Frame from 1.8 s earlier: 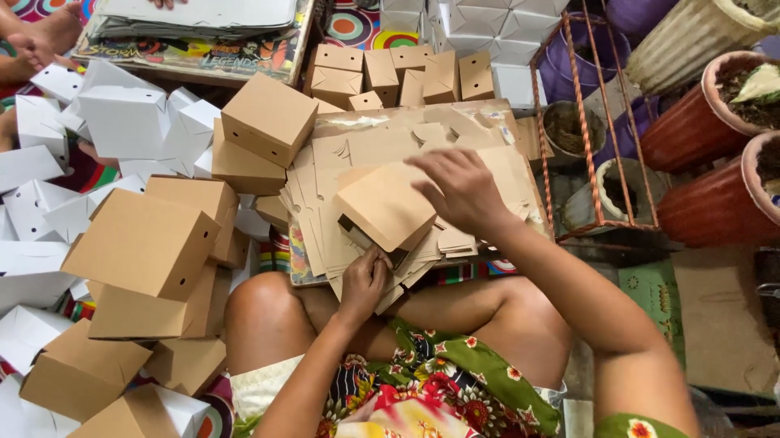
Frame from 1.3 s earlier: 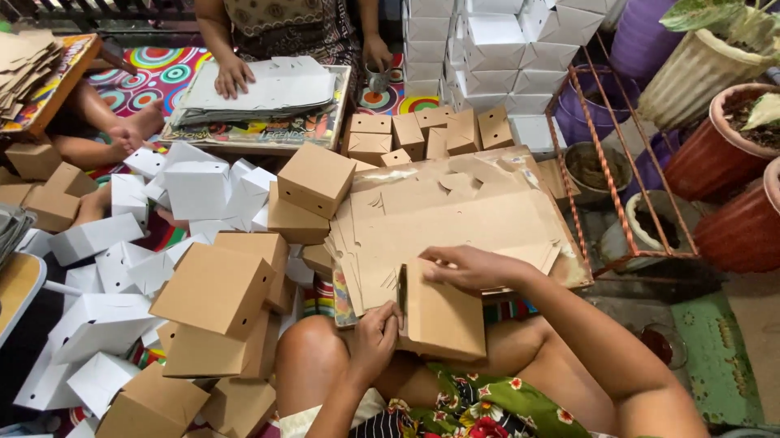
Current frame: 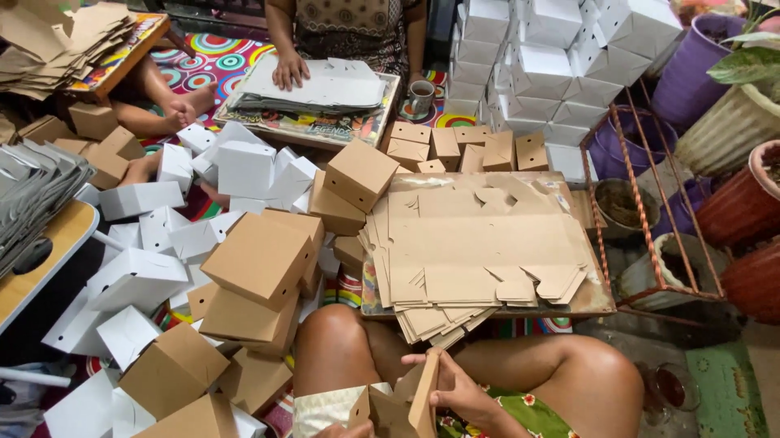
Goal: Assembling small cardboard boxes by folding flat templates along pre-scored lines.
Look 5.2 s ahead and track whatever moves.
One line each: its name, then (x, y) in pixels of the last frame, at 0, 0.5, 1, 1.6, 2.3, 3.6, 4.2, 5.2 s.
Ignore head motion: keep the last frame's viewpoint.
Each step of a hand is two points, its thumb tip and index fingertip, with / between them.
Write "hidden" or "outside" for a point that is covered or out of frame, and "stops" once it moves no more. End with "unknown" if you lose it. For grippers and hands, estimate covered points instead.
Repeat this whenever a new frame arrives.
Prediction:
brown cardboard box: (400, 404) (394, 410) (392, 434) outside (392, 430) (354, 383) (374, 400) outside
right hand: (431, 400)/(423, 361) (411, 413)/(390, 382) outside outside/(388, 429) (392, 428)/(375, 382) (395, 411)/(391, 360) (409, 396)/(401, 342) (239, 430)/(241, 374)

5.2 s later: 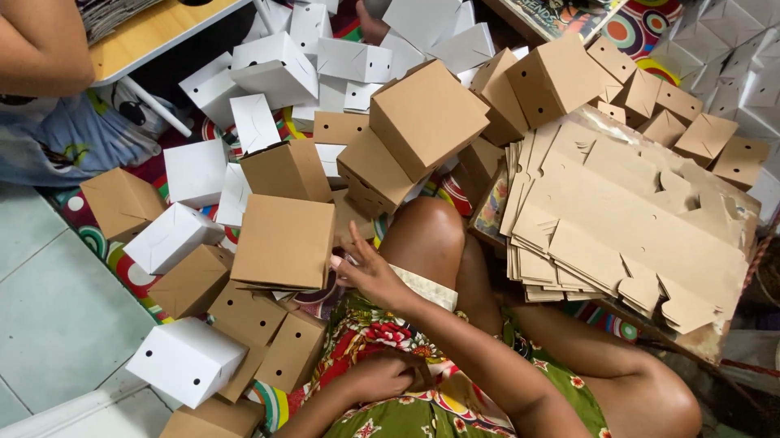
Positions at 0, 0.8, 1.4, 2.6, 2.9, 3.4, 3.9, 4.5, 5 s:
brown cardboard box template: (634, 231) (634, 231) (634, 231) (571, 279) (583, 249) (605, 233) (580, 254) (584, 239) (589, 259)
left hand: (414, 381)/(422, 388) (437, 376)/(448, 388) (454, 373)/(461, 380) (449, 374)/(443, 383) (456, 372)/(464, 380) (457, 366)/(467, 377) (459, 368)/(467, 377) (459, 370)/(465, 378) (515, 314)/(533, 293)
right hand: (339, 266)/(353, 220) (578, 423)/(572, 424) (625, 307)/(636, 281) (698, 341)/(694, 330) (687, 292)/(668, 266) (568, 308)/(567, 291) (645, 334)/(643, 328) (594, 309)/(590, 286) (613, 305)/(605, 308)

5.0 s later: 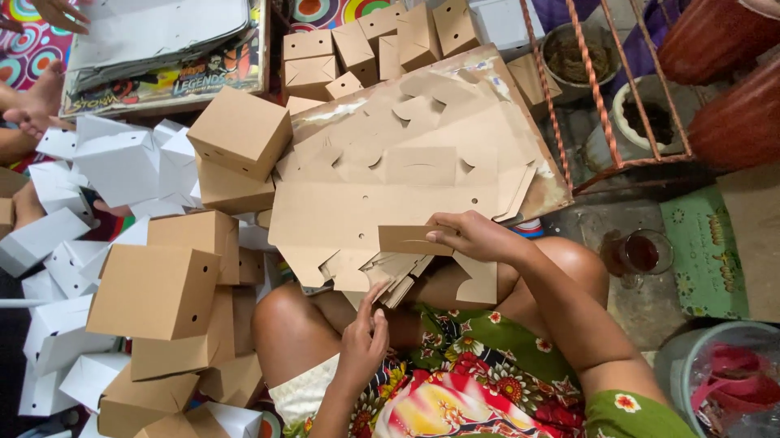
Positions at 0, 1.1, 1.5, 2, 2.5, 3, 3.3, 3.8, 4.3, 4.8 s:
brown cardboard box template: (390, 219) (384, 222) (384, 228) (374, 223) (370, 260) (348, 418) (345, 419) (357, 413) (362, 400) (367, 388)
left hand: (380, 314)/(382, 282) (376, 252)/(383, 248) (383, 253)/(391, 252) (382, 261)/(385, 237) (315, 348)/(309, 309) outside/(311, 431) outside/(324, 417) (360, 432)/(361, 424) outside/(373, 428) (366, 434)/(369, 405)
right hand: (432, 237)/(436, 239) (483, 257)/(470, 235) (476, 268)/(478, 265) (431, 248)/(429, 244) (449, 279)/(437, 264) (435, 409)/(417, 400) (422, 387)/(408, 382) (420, 415)/(400, 402) outside/(406, 431) (397, 425)/(398, 418)

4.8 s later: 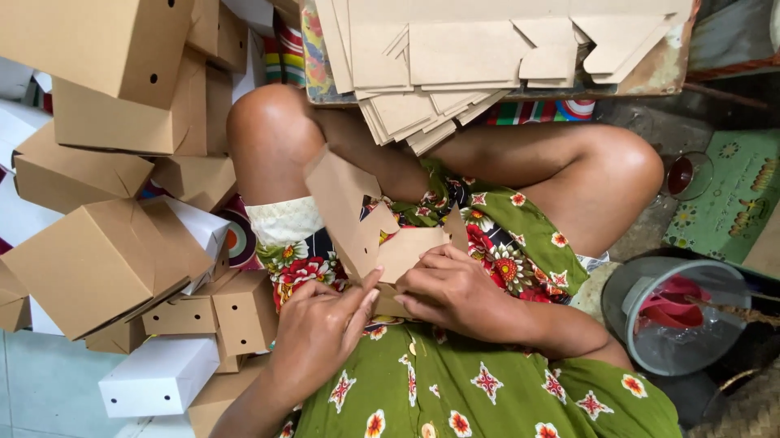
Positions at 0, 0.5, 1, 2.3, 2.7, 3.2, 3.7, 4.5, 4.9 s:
brown cardboard box template: (384, 253) (389, 250) (395, 248) (403, 253) (426, 241) (402, 241) (400, 238) (429, 224) (423, 223)
left hand: (367, 299)/(376, 271) (384, 294)/(400, 261) (381, 286)/(386, 252) (364, 254)/(366, 254) (331, 212)/(321, 171) (320, 221)/(319, 178) (327, 223)/(338, 206) (362, 242)/(364, 245) (356, 243)/(360, 249)
right hand: (404, 298)/(408, 292) (430, 294)/(420, 278) (465, 293)/(446, 278) (459, 323)/(448, 298) (458, 281)/(457, 267) (409, 275)/(429, 265) (371, 270)/(402, 250) (386, 277)/(359, 254) (382, 264)/(388, 264)

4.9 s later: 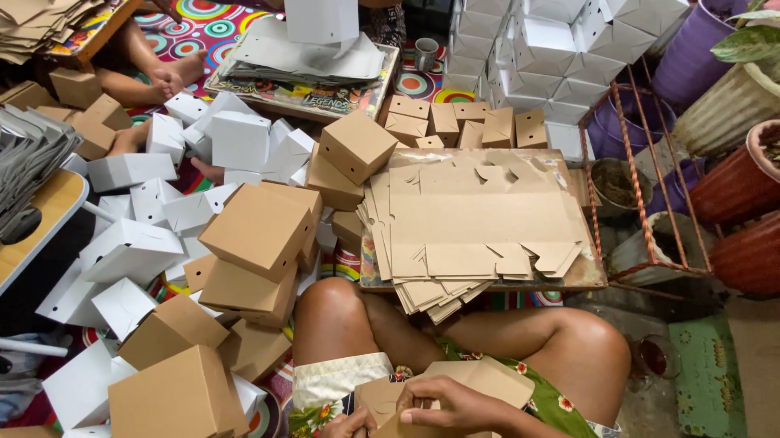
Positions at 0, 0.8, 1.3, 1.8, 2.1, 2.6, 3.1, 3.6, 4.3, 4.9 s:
brown cardboard box template: (433, 395) (437, 389) (437, 394) (434, 406) (424, 419) (426, 414) (429, 411) (430, 412) (432, 412) (444, 421)
left hand: (368, 429)/(372, 435) (380, 428)/(377, 436) (373, 430)/outside (378, 435)/(385, 437) outside (372, 434)/outside (374, 427)/(381, 437) (377, 425)/outside (388, 432)/outside outside
right hand: (406, 417)/(410, 421) outside outside (420, 423)/(408, 422) outside outside/(412, 426) outside/(411, 434) outside/(415, 434) outside outside

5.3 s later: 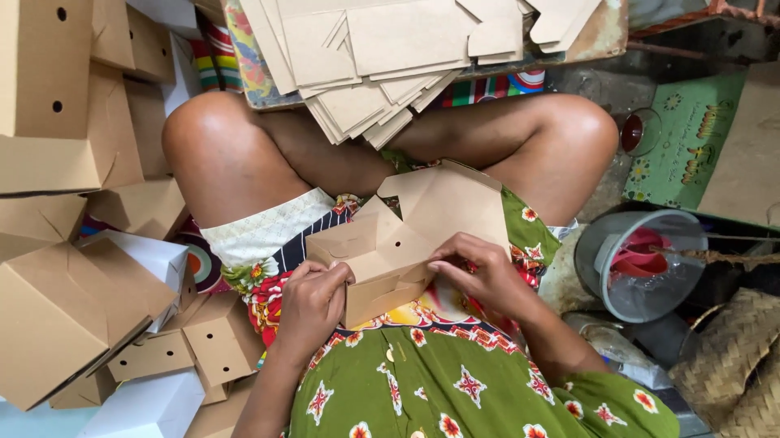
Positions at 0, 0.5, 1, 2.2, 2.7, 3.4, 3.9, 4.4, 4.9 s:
brown cardboard box template: (400, 249) (394, 250) (446, 259) (386, 217) (382, 215) (376, 242) (408, 247) (325, 252) (345, 234)
left hand: (342, 270)/(347, 288) (342, 278)/(347, 296) (296, 288)/(295, 259) (325, 269)/(344, 244) (337, 271)/(356, 251) (344, 276)/(349, 279) (310, 268)/(319, 259) (249, 259)/(259, 243) (263, 263)/(282, 247)
right hand: (436, 267)/(435, 262) (397, 290)/(387, 284) (513, 268)/(506, 278) (447, 283)/(432, 242) (420, 248)/(421, 237) (394, 291)/(374, 254) (434, 325)/(412, 306) (370, 245)/(339, 225) (402, 185)/(379, 151)

